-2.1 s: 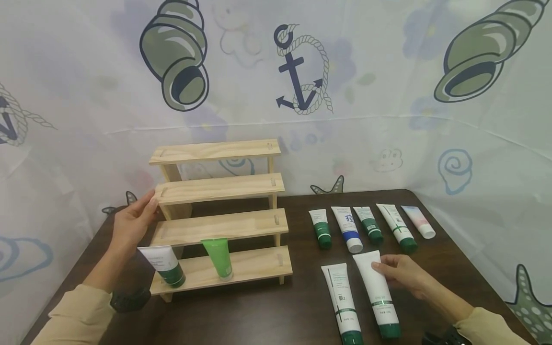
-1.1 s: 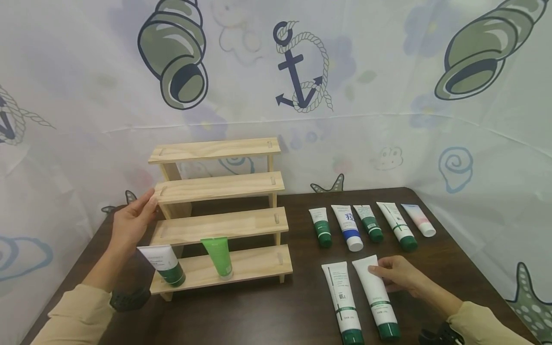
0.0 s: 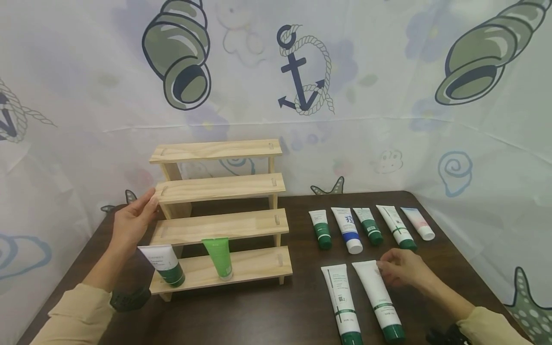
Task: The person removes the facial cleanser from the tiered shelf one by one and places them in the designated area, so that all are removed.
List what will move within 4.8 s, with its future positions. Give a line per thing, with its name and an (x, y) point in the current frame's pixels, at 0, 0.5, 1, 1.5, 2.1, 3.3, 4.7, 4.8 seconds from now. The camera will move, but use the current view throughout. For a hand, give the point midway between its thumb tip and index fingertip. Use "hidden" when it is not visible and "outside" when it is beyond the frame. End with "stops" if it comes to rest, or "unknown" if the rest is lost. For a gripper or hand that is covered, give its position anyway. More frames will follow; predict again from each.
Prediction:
lime green cleanser tube: (220, 259) (220, 259) (220, 259) (220, 259) (220, 259) (221, 259) (325, 234) (332, 233)
right hand: (371, 262) (344, 231) (293, 230) (251, 240) (224, 244) (215, 247) (325, 217) (333, 217)

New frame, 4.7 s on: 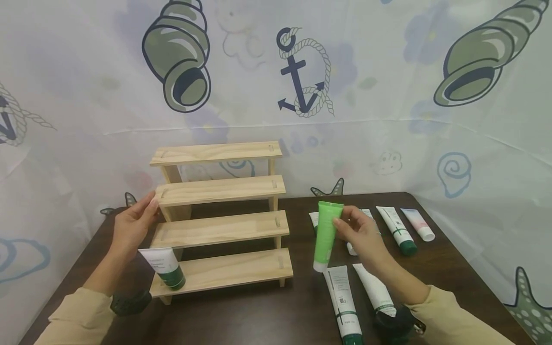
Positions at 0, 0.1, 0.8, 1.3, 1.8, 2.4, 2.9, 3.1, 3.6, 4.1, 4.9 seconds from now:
lime green cleanser tube: (325, 236) (333, 235) (394, 260) (404, 283) (404, 288) stops
right hand: (326, 219) (333, 218) (386, 235) (394, 257) (394, 264) (393, 265) (394, 266) (395, 265) (397, 258) (354, 227) (240, 235)

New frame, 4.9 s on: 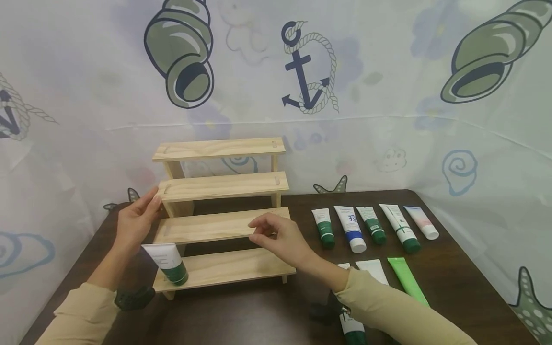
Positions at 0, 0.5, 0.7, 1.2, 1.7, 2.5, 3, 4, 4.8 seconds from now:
short wide white and dark green tube: (169, 264) (169, 264) (169, 264) (169, 264) (169, 265) (169, 265) (169, 264) (244, 240) (343, 228)
right hand: (243, 232) (204, 244) (191, 246) (174, 249) (166, 251) (164, 252) (164, 251) (243, 226) (343, 217)

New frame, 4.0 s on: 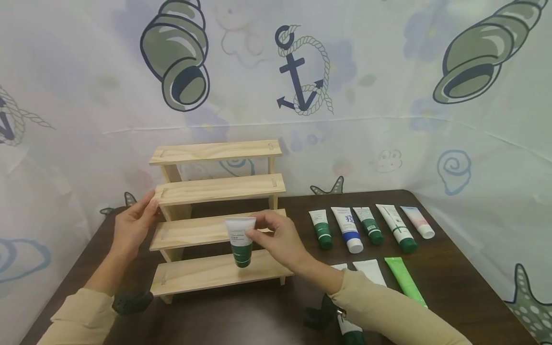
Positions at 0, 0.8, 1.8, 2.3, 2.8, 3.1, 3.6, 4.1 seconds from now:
short wide white and dark green tube: (241, 241) (340, 228) (424, 250) (432, 270) (434, 279) stops
right hand: (239, 227) (339, 217) (417, 229) (423, 248) (423, 254) (424, 257) stops

